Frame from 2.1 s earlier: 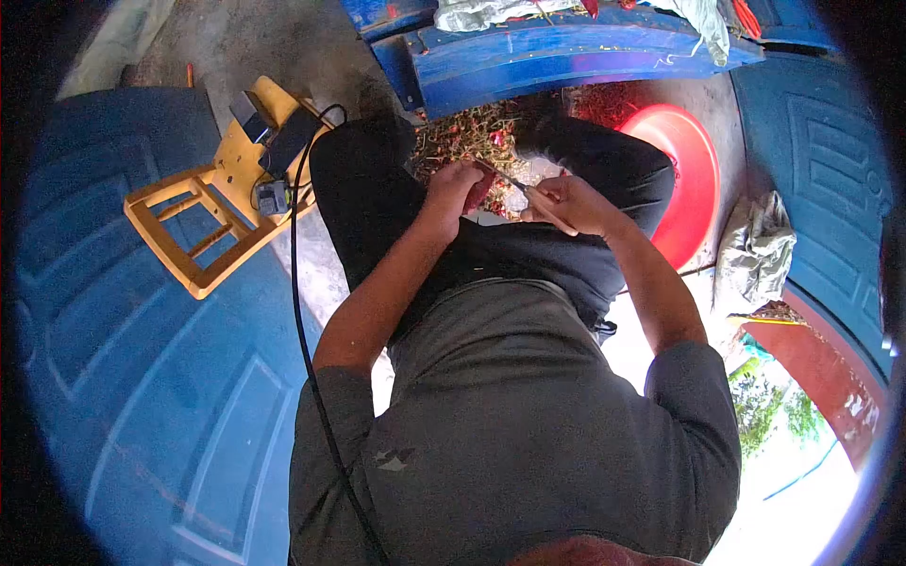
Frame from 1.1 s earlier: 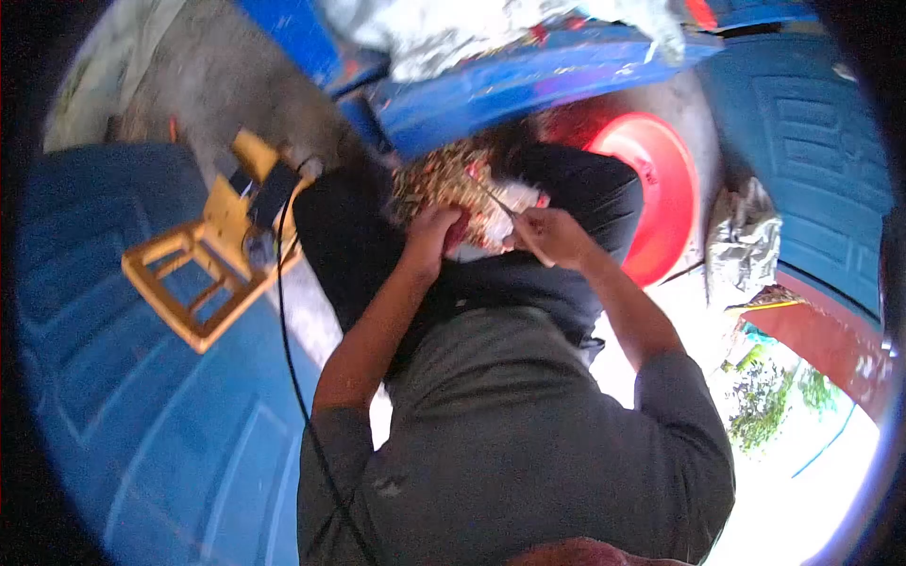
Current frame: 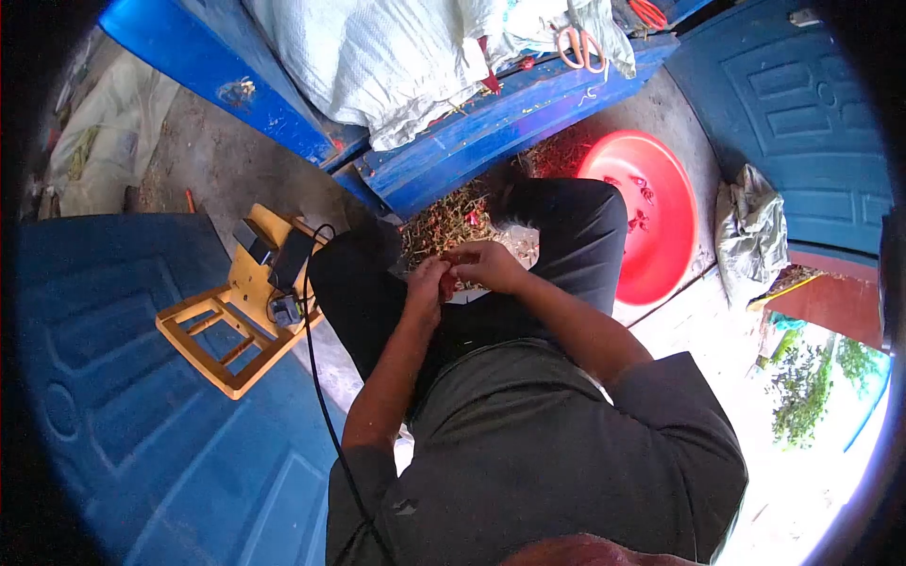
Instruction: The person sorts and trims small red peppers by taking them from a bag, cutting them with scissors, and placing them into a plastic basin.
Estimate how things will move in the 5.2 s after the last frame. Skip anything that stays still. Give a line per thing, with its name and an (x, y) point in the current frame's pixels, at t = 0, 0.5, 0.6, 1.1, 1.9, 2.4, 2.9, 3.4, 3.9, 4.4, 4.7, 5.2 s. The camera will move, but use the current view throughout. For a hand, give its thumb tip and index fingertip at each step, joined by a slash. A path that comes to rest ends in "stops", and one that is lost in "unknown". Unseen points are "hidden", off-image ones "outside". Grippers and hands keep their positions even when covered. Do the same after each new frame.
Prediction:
dried red pepper: (449, 273) (579, 208) (647, 202) hidden hidden hidden hidden hidden hidden hidden hidden hidden
dried red pepper: (491, 82) (491, 82) (491, 82) (493, 71) (519, 116) (452, 287) (448, 277) (449, 278) (448, 279) (452, 265) (461, 271) (471, 251)
left hand: (445, 261)/(450, 259) (454, 268)/(456, 265) (453, 267)/(454, 264) (438, 274)/(441, 271) (441, 268)/(445, 266) (445, 268)/(451, 266) (440, 263)/(452, 264) (444, 266)/(453, 268) (445, 268)/(454, 272) (452, 262)/(460, 263) (462, 272)/(465, 274) (470, 253)/(473, 256)
right hand: (456, 270)/(451, 255) (597, 206)/(592, 197) (649, 201)/(652, 191) (487, 80)/(497, 66) (512, 111)/(520, 99) (466, 300)/(460, 289) (451, 280)/(457, 266) (460, 261)/(459, 263) (459, 264)/(463, 267) (458, 246)/(462, 248) (466, 257)/(468, 263) (481, 231)/(481, 241)

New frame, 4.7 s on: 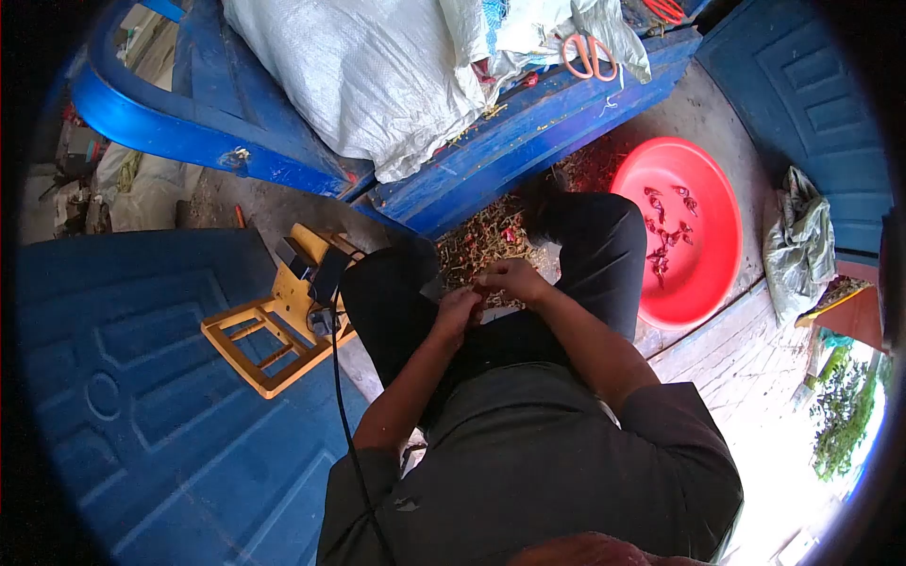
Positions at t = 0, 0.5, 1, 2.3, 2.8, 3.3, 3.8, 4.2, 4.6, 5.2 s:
dried red pepper: (480, 291) (491, 271) (479, 288) hidden hidden hidden hidden hidden hidden hidden
dried red pepper: hidden hidden hidden hidden hidden (451, 85) (487, 99) (477, 306) (456, 305) (468, 299)
left hand: (478, 294)/(482, 296) (486, 275)/(489, 278) (479, 287)/(485, 284) (469, 287)/(474, 282) (455, 289)/(460, 286) (458, 289)/(461, 286) (460, 290)/(465, 286) (465, 287)/(471, 283) (451, 284)/(464, 283) (464, 285)/(469, 286)
right hand: (481, 279)/(484, 285) (498, 253)/(499, 262) (530, 226)/(526, 230) (559, 148)/(568, 122) (375, 128)/(374, 120) (448, 94)/(464, 77) (486, 116)/(490, 88) (483, 300)/(474, 290) (458, 317)/(449, 306) (466, 285)/(465, 284)

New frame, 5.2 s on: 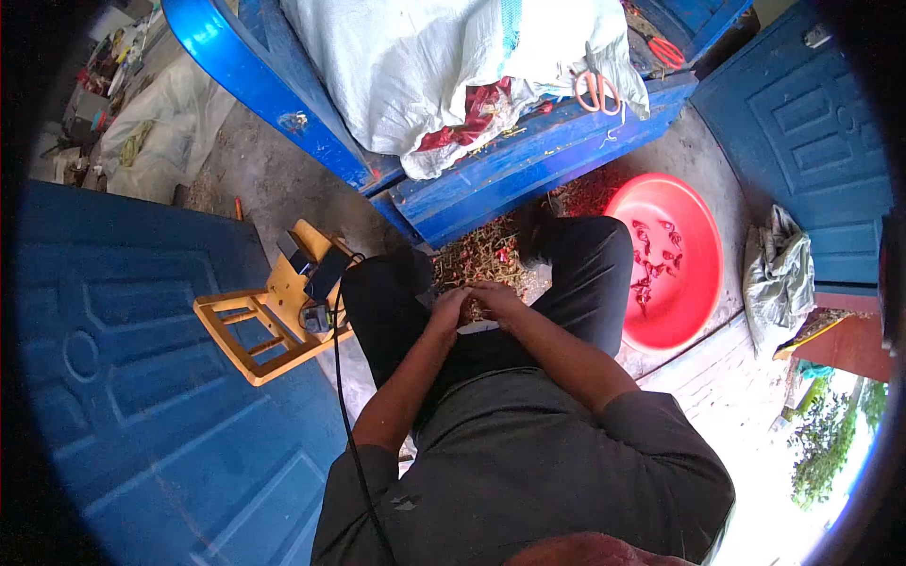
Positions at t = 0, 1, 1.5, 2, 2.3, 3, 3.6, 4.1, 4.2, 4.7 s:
dried red pepper: (469, 303) (486, 286) (497, 273) (506, 272) (498, 272) (475, 278) (629, 233) hidden hidden hidden
left hand: (466, 290)/(471, 291) (484, 284)/(489, 286) (493, 274)/(496, 277) (496, 270)/(497, 273) (489, 274)/(491, 276) (471, 281)/(475, 281) (484, 288)/(483, 292) (465, 293)/(464, 297) stops
right hand: (468, 289)/(466, 290) (493, 274)/(491, 282) (508, 258)/(514, 264) (513, 256)/(507, 263) (532, 249)/(529, 253) (481, 285)/(478, 272) (635, 246)/(643, 231) (449, 170)/(456, 151) (440, 156)/(449, 133) (466, 150)/(471, 132)

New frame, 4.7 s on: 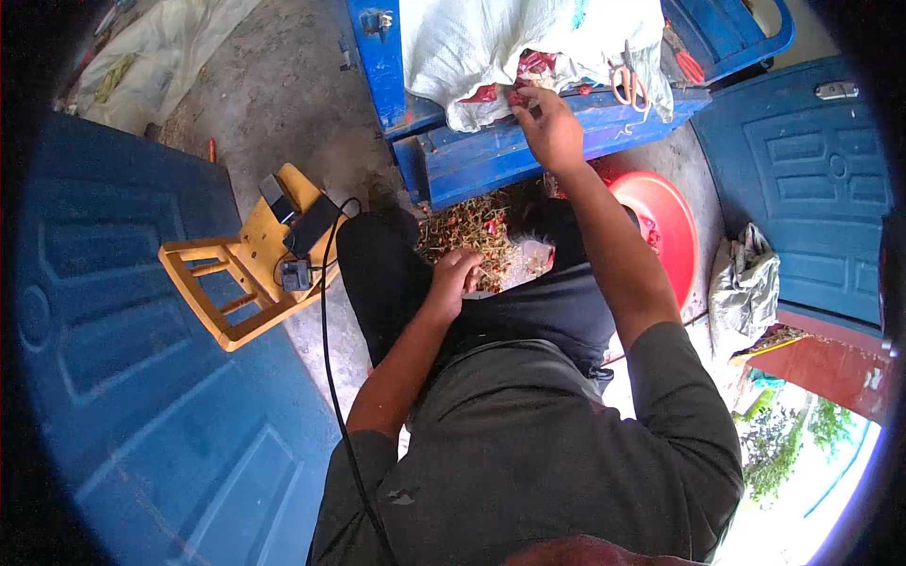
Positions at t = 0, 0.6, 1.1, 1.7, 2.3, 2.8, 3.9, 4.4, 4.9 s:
dried red pepper: hidden hidden (515, 90) (559, 116) (580, 154) (489, 260) (467, 288) (471, 262) (469, 269)
left hand: (478, 256)/(476, 260) (484, 256)/(483, 260) (494, 255)/(489, 263) (486, 255)/(480, 266) (492, 258)/(487, 265) (484, 256)/(487, 259) (473, 240)/(478, 243) stops
right hand: (518, 110)/(527, 94) (537, 114)/(542, 97) (619, 171)/(627, 161) (578, 130)/(579, 122) (589, 175)/(585, 163) (501, 269)/(498, 251) (480, 271)/(478, 261) (477, 248)/(472, 242) (485, 247)/(478, 246)

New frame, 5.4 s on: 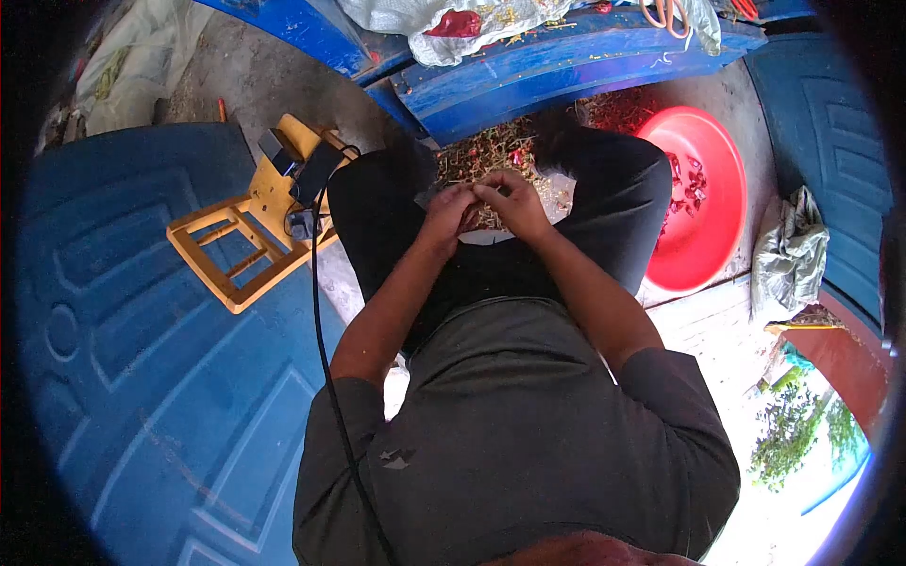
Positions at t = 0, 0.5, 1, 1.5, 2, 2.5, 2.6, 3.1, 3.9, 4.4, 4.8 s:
dried red pepper: (469, 212) (480, 191) (493, 185) (499, 185) hidden hidden hidden hidden hidden hidden hidden
large dried red pepper: (454, 24) (454, 24) (454, 24) (454, 24) (454, 24) (454, 27) (477, 32) (470, 248) (476, 212) (482, 205) (492, 196)
left hand: (475, 191)/(481, 191) (483, 187)/(486, 191) (487, 188)/(491, 192) (487, 191)/(488, 196) (489, 192)/(490, 196) (463, 197)/(463, 207) (465, 198)/(469, 206) (465, 188)/(477, 193) (472, 191)/(482, 193) (480, 190)/(490, 190) (488, 196)/(496, 195)
right hand: (482, 189)/(484, 186) (491, 174)/(494, 177) (524, 160)/(518, 162) (515, 174)/(510, 168) (656, 138)/(666, 124) (452, 42)/(472, 25) (481, 46)/(494, 31) (480, 243)/(473, 227) (482, 196)/(477, 188) (496, 184)/(493, 183) (508, 184)/(500, 188)

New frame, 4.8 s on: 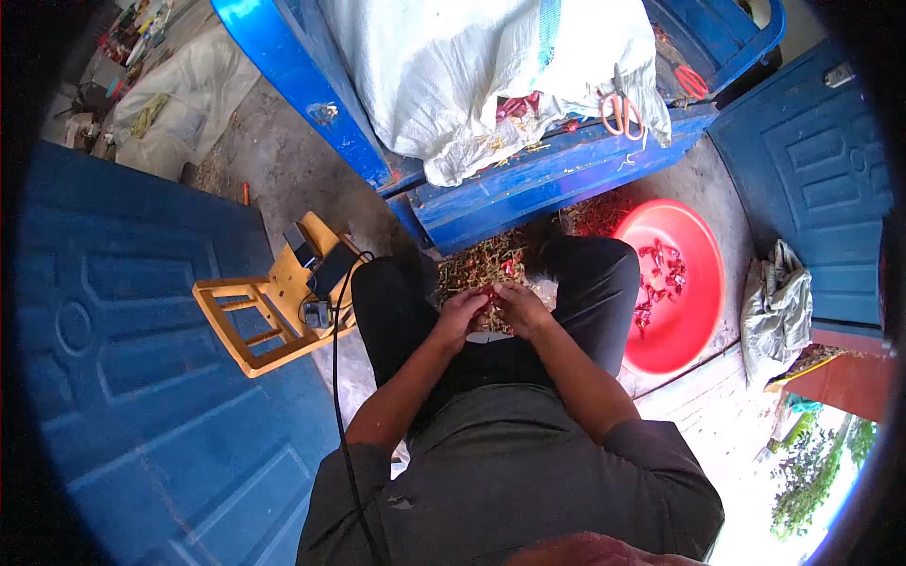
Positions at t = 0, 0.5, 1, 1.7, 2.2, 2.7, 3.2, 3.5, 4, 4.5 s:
large dried red pepper: (486, 296) (482, 296) (504, 286) (518, 268) (510, 271) (500, 273) (513, 262) (514, 270) (481, 276) (482, 281)
left hand: (483, 295)/(489, 294) (480, 294)/(484, 291) (499, 284)/(502, 286) (516, 272)/(524, 268) (504, 275)/(511, 271) (497, 278)/(505, 273) (509, 267)/(512, 264) (507, 274)/(510, 270) (474, 275)/(481, 274) (481, 281)/(485, 279)
right hand: (498, 285)/(492, 288) (496, 287)/(493, 292) (515, 272)/(507, 273) (538, 259)/(536, 266) (525, 261)/(520, 268) (512, 271)/(510, 272) (533, 254)/(527, 255) (531, 257)/(528, 262) (548, 255)/(548, 255) (493, 279)/(494, 271)

